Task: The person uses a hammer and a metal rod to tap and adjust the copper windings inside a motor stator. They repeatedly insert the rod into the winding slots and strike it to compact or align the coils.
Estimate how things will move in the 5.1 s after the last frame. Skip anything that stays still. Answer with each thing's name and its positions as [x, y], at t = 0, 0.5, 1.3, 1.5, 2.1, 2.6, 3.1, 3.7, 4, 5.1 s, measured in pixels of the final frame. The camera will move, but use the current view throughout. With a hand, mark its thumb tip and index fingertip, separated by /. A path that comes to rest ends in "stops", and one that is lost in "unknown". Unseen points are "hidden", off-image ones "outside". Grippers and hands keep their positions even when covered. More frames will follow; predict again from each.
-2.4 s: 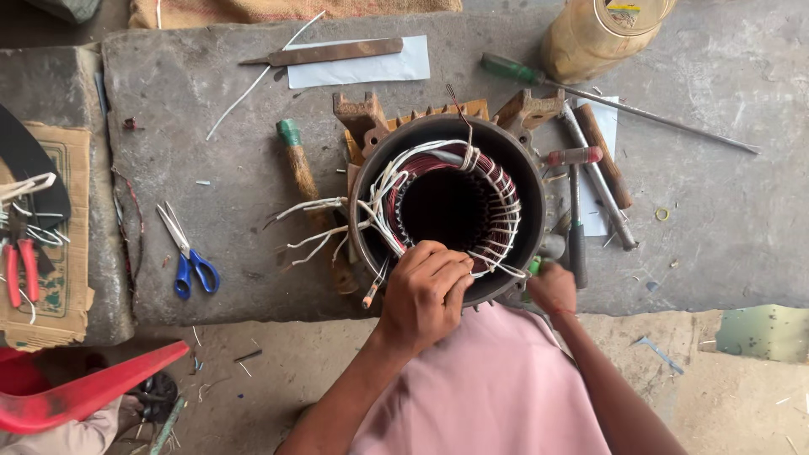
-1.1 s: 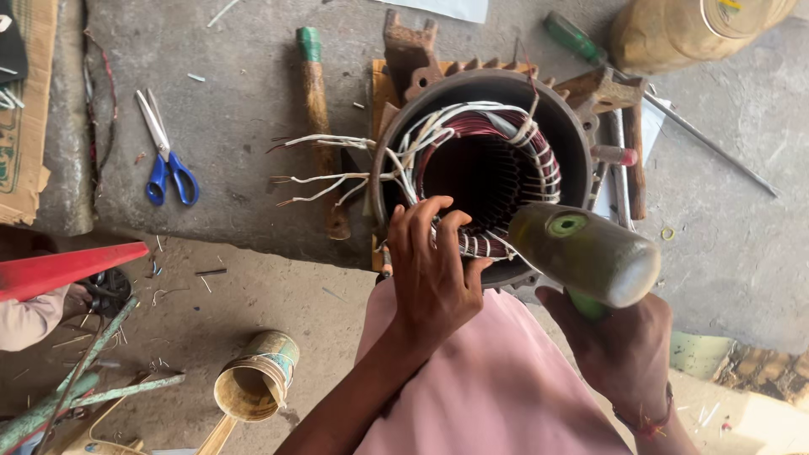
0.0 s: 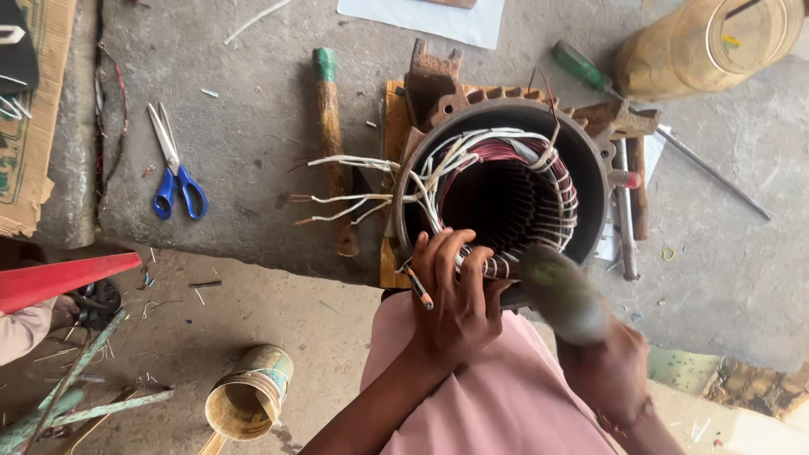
hammer with green handle: [566, 300] [584, 268] [487, 157] [461, 164] [457, 144] [485, 151] [503, 190] [542, 243] [613, 276] hidden
left hand: [501, 271]/[484, 247] [493, 253]/[478, 232] [476, 245]/[461, 228] [471, 239]/[455, 222] [470, 240]/[455, 225] [474, 243]/[458, 232] [476, 246]/[458, 238] [481, 248]/[464, 237] [486, 252]/[487, 234] [482, 249]/[486, 232]
right hand: [569, 327]/[570, 297] [571, 295]/[578, 282] [519, 202]/[511, 154] [487, 211]/[463, 163] [506, 193]/[483, 138] [524, 197]/[509, 143] [541, 240]/[525, 200] [556, 302]/[575, 255] [597, 282]/[589, 274] [525, 294]/[531, 283]

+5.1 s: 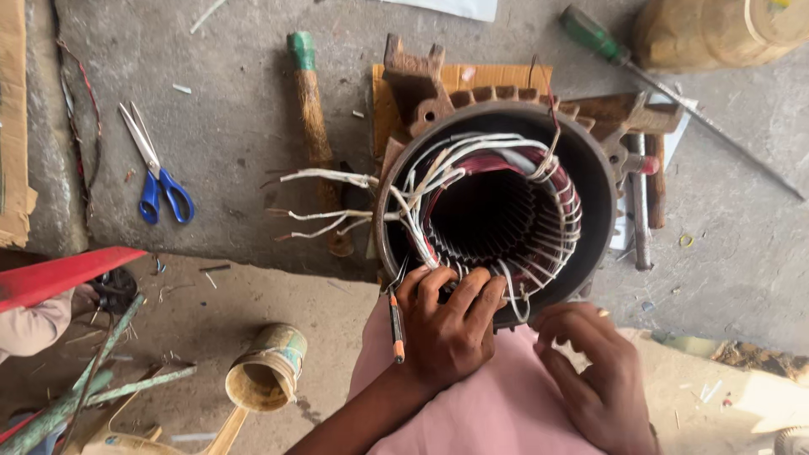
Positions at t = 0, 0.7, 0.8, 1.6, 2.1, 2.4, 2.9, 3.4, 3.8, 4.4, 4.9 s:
white lacing cord: [516, 296] [515, 298] [514, 299] [514, 283] [517, 305] [517, 306] [529, 307] [528, 301] [532, 308] stops
left hand: [494, 295]/[499, 277] [488, 299]/[497, 279] [488, 298]/[495, 278] [490, 302]/[506, 277] [494, 310]/[503, 282] [498, 308]/[506, 282] [489, 307]/[503, 280] [489, 304]/[502, 279] [485, 307]/[499, 278] stops
right hand: [540, 346]/[548, 337] [529, 321]/[526, 318] [522, 317]/[517, 315] [512, 325]/[509, 315] [521, 265]/[498, 258] [506, 259]/[490, 265] [504, 250]/[489, 238] [515, 269]/[488, 255] [500, 250]/[506, 260] [498, 266]/[514, 273] [494, 263]/[501, 268]

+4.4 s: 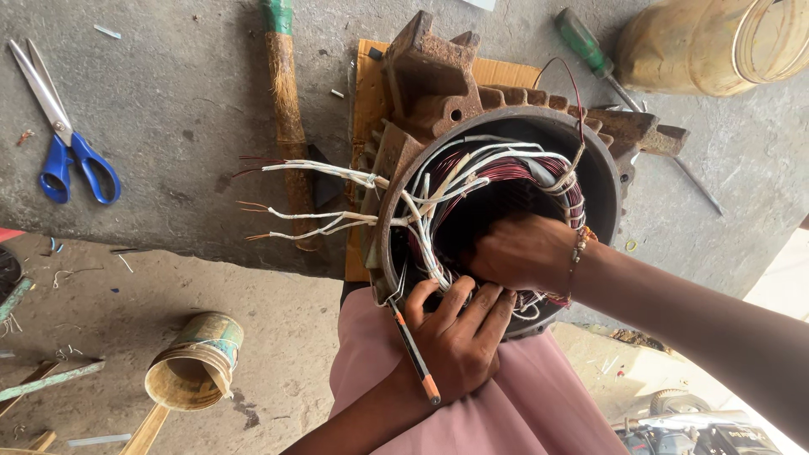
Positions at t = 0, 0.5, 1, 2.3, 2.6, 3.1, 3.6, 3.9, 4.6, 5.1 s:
white lacing cord: [527, 307] [526, 310] [522, 314] [519, 292] [521, 300] [531, 316] [522, 332] [520, 341] [515, 327] [501, 331]
left hand: [489, 321]/[506, 291] [493, 317]/[506, 293] [492, 323]/[504, 294] [491, 302]/[495, 285] [493, 307]/[498, 269] [492, 315]/[507, 281] [499, 314]/[512, 282] [497, 310]/[509, 286] stops
right hand: [487, 266]/[501, 273] [486, 264]/[491, 269] [502, 282]/[475, 264] [515, 275]/[527, 243] [522, 294]/[535, 266] [531, 310]/[553, 299] [524, 314]/[541, 321] [518, 326]/[536, 336] [514, 339]/[525, 327] [503, 329]/[511, 321]

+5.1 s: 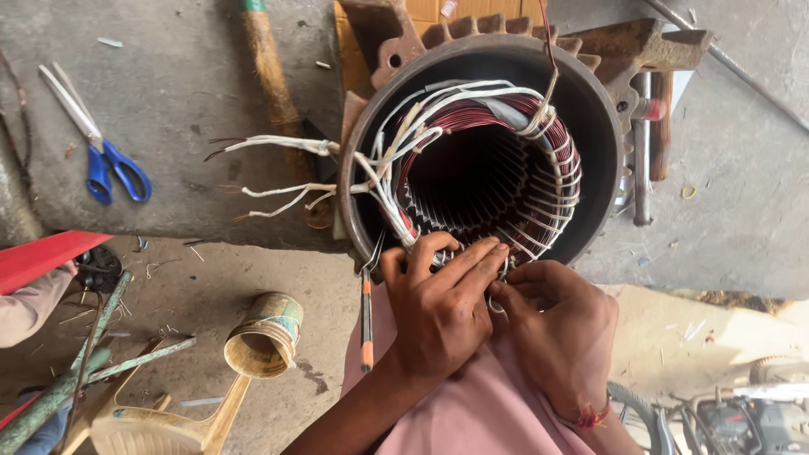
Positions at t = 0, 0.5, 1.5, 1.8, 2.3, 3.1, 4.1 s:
white lacing cord: [499, 288] [510, 272] [504, 251] [501, 252] [508, 257] [525, 274] [518, 286]
left hand: [482, 267]/[501, 242] [481, 277]/[499, 243] [475, 263]/[498, 240] [474, 263]/[499, 244] [480, 265]/[502, 251] [504, 261]/[499, 267] [499, 261]/[499, 264]
right hand: [499, 285]/[511, 277] [511, 289]/[508, 292] [508, 263]/[500, 265] [510, 265]/[501, 251] [507, 282]/[503, 263] [507, 307]/[503, 278] [593, 207]/[621, 202]

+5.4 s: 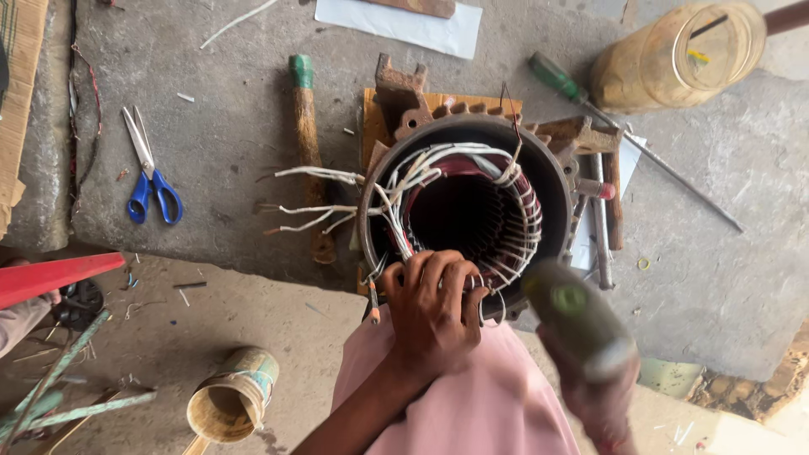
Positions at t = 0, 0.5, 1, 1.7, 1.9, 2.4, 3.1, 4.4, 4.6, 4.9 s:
hammer with green handle: [579, 322] [589, 333] [551, 241] [475, 190] [454, 202] [448, 227] [494, 178] [601, 340] [598, 353] [546, 321]
right hand: [549, 344]/[555, 324] [549, 334]/[556, 313] [561, 292]/[598, 257] [512, 234]/[516, 193] [494, 244]/[489, 204] [494, 266]/[477, 231] [518, 223]/[514, 181] [561, 348]/[565, 332] [554, 347]/[561, 334] [543, 350]/[553, 345]

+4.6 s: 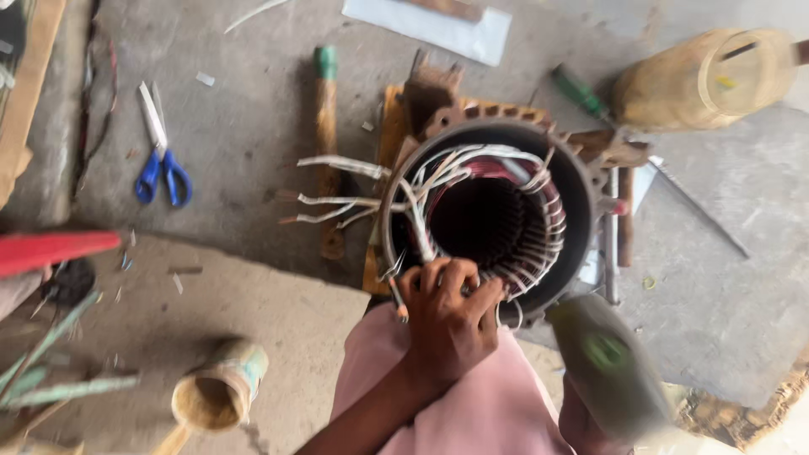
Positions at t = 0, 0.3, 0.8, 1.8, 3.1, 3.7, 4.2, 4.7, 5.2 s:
hammer with green handle: [609, 367] [556, 332] [622, 324] hidden hidden hidden hidden hidden hidden
white lacing cord: [511, 315] [511, 315] [511, 315] [498, 301] [517, 302] [510, 290] [509, 292] [516, 286] [533, 293]
left hand: [495, 295]/[499, 284] [497, 296]/[499, 286] [495, 297]/[496, 291] [493, 296]/[494, 288] [494, 299]/[494, 290] [493, 298]/[496, 285] [492, 296]/[496, 282] [508, 298]/[515, 279] [520, 301]/[524, 294]
right hand: [562, 359]/[570, 346] [550, 361]/[561, 356] [569, 324]/[578, 338] [515, 279]/[526, 285] [518, 321]/[530, 304] [521, 303]/[517, 303] [522, 308]/[516, 310] [522, 301]/[515, 303] [550, 321]/[537, 305]

